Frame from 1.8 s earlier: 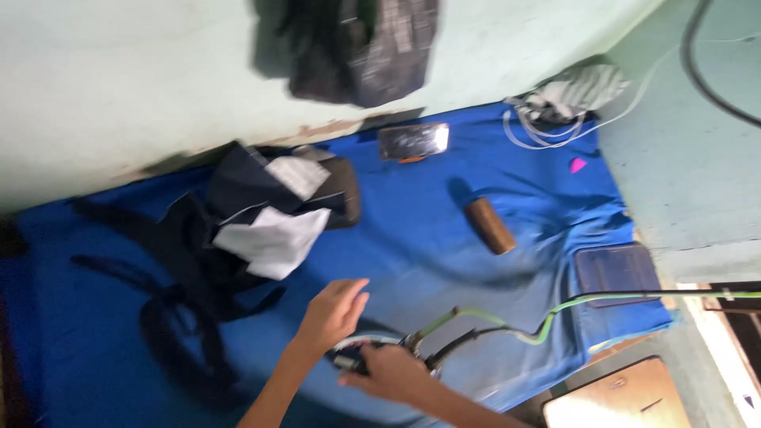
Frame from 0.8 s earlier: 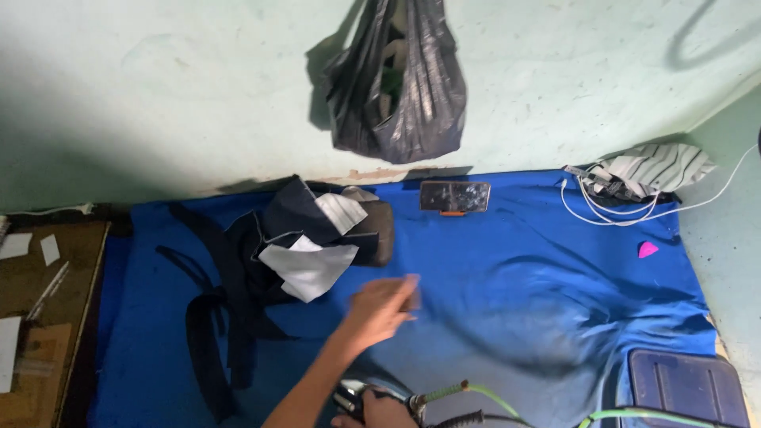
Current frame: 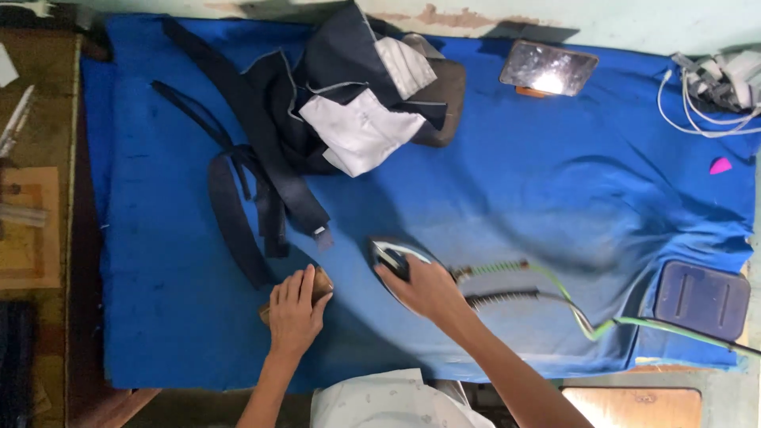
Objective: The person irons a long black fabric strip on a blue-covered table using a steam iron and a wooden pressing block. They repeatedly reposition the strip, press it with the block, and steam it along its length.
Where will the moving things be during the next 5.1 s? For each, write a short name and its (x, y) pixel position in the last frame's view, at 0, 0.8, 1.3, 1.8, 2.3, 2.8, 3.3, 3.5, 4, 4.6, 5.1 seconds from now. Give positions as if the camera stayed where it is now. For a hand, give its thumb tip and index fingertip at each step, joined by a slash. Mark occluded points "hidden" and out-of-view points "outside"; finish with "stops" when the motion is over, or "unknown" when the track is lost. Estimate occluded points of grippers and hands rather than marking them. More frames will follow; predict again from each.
steam iron: (407, 269) (440, 301) (507, 322) (579, 304) (573, 300) (529, 309) (477, 304) (456, 292) (420, 275) (453, 298) (480, 314)
wooden pressing block: (297, 296) (362, 270) (413, 280) (427, 198) (423, 167) stops
small dark fabric piece with white edge: hidden (425, 281) (425, 281) (425, 281) (463, 269) (469, 298) (444, 294) stops
left hand: (329, 294)/(311, 268) (392, 282)/(391, 251) (426, 302)/(445, 280) (441, 253)/(457, 228) (457, 286)/(456, 277) (443, 288)/(422, 267) (415, 271)/(399, 253) (387, 274)/(384, 262) (496, 346)/(475, 313) (503, 371)/(500, 348) (409, 251)/(407, 238)
right hand: (379, 270)/(403, 275) (411, 326)/(443, 329) (490, 347)/(511, 345) (583, 273)/(584, 302) (570, 269)/(572, 297) (520, 332)/(544, 323) (453, 328)/(484, 326) (425, 313)/(459, 315) (388, 296)/(425, 292) (418, 319)/(452, 318) (458, 339)/(488, 336)

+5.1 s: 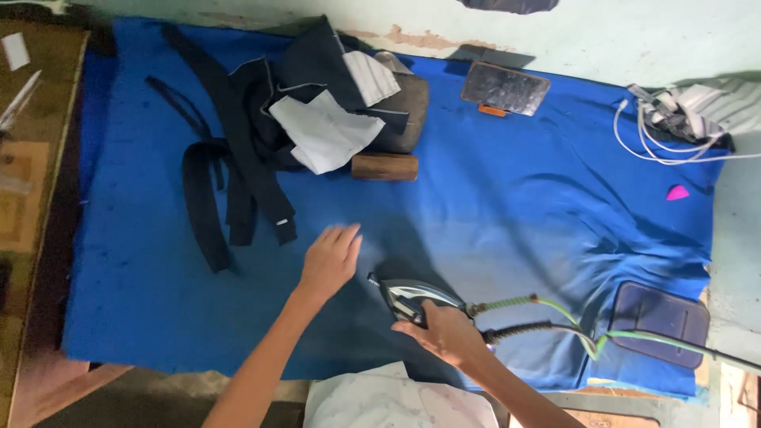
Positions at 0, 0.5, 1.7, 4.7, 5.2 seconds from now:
steam iron: (422, 307) (387, 282) (464, 317) (636, 339) (636, 339)
wooden pressing block: (384, 168) (382, 178) (367, 277) (409, 228) (409, 228)
long narrow black fabric strip: (188, 113) (188, 113) (188, 113) hidden (336, 285)
left hand: (357, 239)/(358, 227) (407, 189)/(409, 159) (390, 295)/(402, 268) unknown
right hand: (396, 328)/(431, 330) (356, 295)/(389, 302) (431, 346)/(468, 345) (379, 388)/(378, 379) (426, 328)/(425, 342)

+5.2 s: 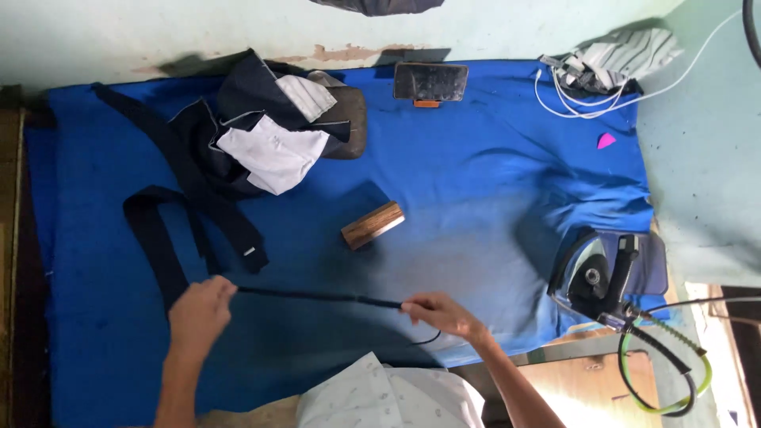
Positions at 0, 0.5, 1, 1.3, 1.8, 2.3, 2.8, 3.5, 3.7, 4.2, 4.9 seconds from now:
steam iron: (592, 277) (592, 277) (592, 277) (592, 277) (598, 278) (476, 319) (439, 305) (394, 295) (383, 296) (332, 291) (353, 300)
wooden pressing block: (373, 225) (373, 225) (373, 225) (373, 225) (373, 225) (373, 225) (373, 225) (373, 225) (373, 225) (373, 225) (348, 220)
long narrow black fabric strip: (319, 296) (317, 287) (305, 286) (305, 287) (305, 287) (305, 287) (305, 287) (291, 287) (287, 285) (230, 273) (230, 273)
left hand: (233, 291)/(229, 297) (195, 272)/(186, 256) (418, 319)/(416, 293) (421, 316)/(419, 291) (423, 314)/(421, 291) (423, 314)/(421, 291) (346, 311)/(349, 292) (297, 284)/(280, 284) (290, 283)/(278, 285) (273, 251)/(274, 249) (346, 240)/(356, 204)
right hand: (403, 309)/(407, 323) (411, 294)/(436, 315) (424, 294)/(451, 309) (520, 274)/(520, 278) (613, 244)/(602, 270) (479, 321)/(499, 315) (440, 320)/(431, 311) (381, 323)/(412, 308) (374, 325)/(372, 307) (300, 316)/(334, 305) (320, 320)/(353, 311)

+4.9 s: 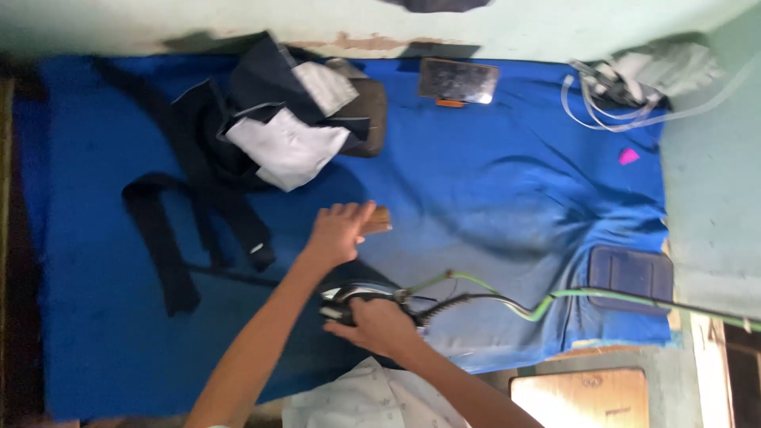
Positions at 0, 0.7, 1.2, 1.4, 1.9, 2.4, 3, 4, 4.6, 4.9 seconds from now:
steam iron: (363, 308) (348, 301) (356, 305) (401, 311) (431, 304) (411, 307) (465, 311) (607, 308) (602, 302) (602, 302)
wooden pressing block: (360, 222) (245, 344) (265, 329) (314, 305) (341, 300) (312, 296) (379, 300) (417, 301) (346, 225) (346, 225)
long narrow black fabric strip: (262, 281) (262, 281) (262, 281) (262, 281) (262, 281) (262, 281) (262, 281) (262, 281) (318, 290) (403, 340)
left hand: (357, 243)/(370, 208) (275, 344)/(259, 315) (295, 327)/(281, 299) (336, 310)/(337, 285) (356, 314)/(368, 289) (339, 304)/(343, 278) (396, 317)/(412, 292) (441, 317)/(456, 295) (392, 321)/(392, 318) (393, 284)/(385, 303)
right hand: (330, 330)/(363, 320) (326, 337)/(361, 318) (329, 334)/(365, 327) (395, 339)/(395, 325) (414, 329)/(445, 320) (411, 331)/(386, 323) (454, 339)/(486, 328) (630, 279)/(615, 302) (542, 344)/(509, 317) (415, 315)/(390, 354)

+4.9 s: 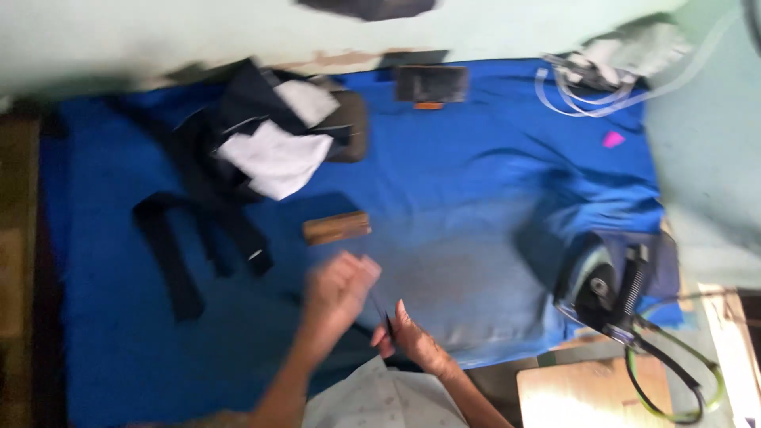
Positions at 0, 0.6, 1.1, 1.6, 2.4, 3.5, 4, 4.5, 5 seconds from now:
steam iron: (601, 285) (601, 285) (601, 285) (603, 285) (457, 318) (349, 295) (315, 295) (317, 295) (411, 299)
wooden pressing block: (337, 227) (337, 227) (337, 227) (337, 227) (337, 227) (337, 227) (335, 225) (335, 221) (251, 314)
long narrow black fabric strip: (386, 326) (290, 294) (290, 297) (285, 292) stops
left hand: (369, 268)/(364, 288) (178, 284)/(158, 294) (403, 323)/(403, 298) (406, 317)/(406, 293) (407, 313)/(406, 291) (276, 312)/(267, 293) (305, 243)/(303, 219) (344, 233)/(344, 200) (249, 310)/(239, 287)
right hand: (400, 303)/(378, 343) (407, 297)/(397, 292) (426, 296)/(423, 282) (614, 258)/(646, 273) (468, 325)/(450, 307) (336, 329)/(363, 309) (276, 320)/(318, 309) (280, 318)/(320, 311) (402, 320)/(414, 319)

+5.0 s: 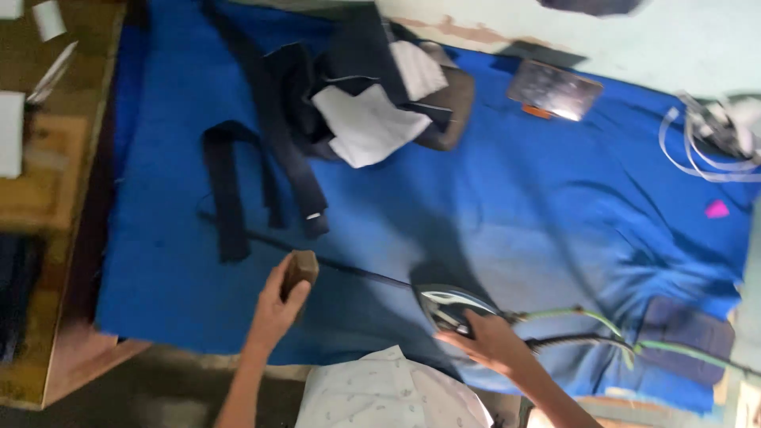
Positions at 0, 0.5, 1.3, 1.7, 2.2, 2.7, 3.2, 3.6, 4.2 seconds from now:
steam iron: (458, 314) (405, 296) (427, 309) (461, 308) (478, 306) (620, 364) (645, 353) (645, 343) (645, 343)
wooden pressing block: (298, 281) (276, 305) (351, 280) (387, 286) (414, 292) (446, 305) (443, 296) (363, 212) (363, 212)
long narrow black fabric strip: (339, 266) (339, 266) (339, 266) (339, 266) (339, 266) (339, 266) (339, 266) (338, 266) (332, 284)
left hand: (306, 283)/(296, 253) (302, 311)/(290, 281) (368, 297)/(380, 272) (410, 307)/(422, 281) (440, 313)/(453, 288) (467, 327)/(483, 302) (464, 319)/(482, 294) (334, 277)/(349, 255) (304, 300)/(312, 282)
right hand: (447, 334)/(458, 336) (383, 328)/(416, 316) (403, 324)/(438, 338) (462, 318)/(463, 311) (474, 313)/(489, 310) (651, 332)/(639, 359) (702, 330)/(674, 364) (600, 348)/(602, 343) (420, 351)/(419, 340)

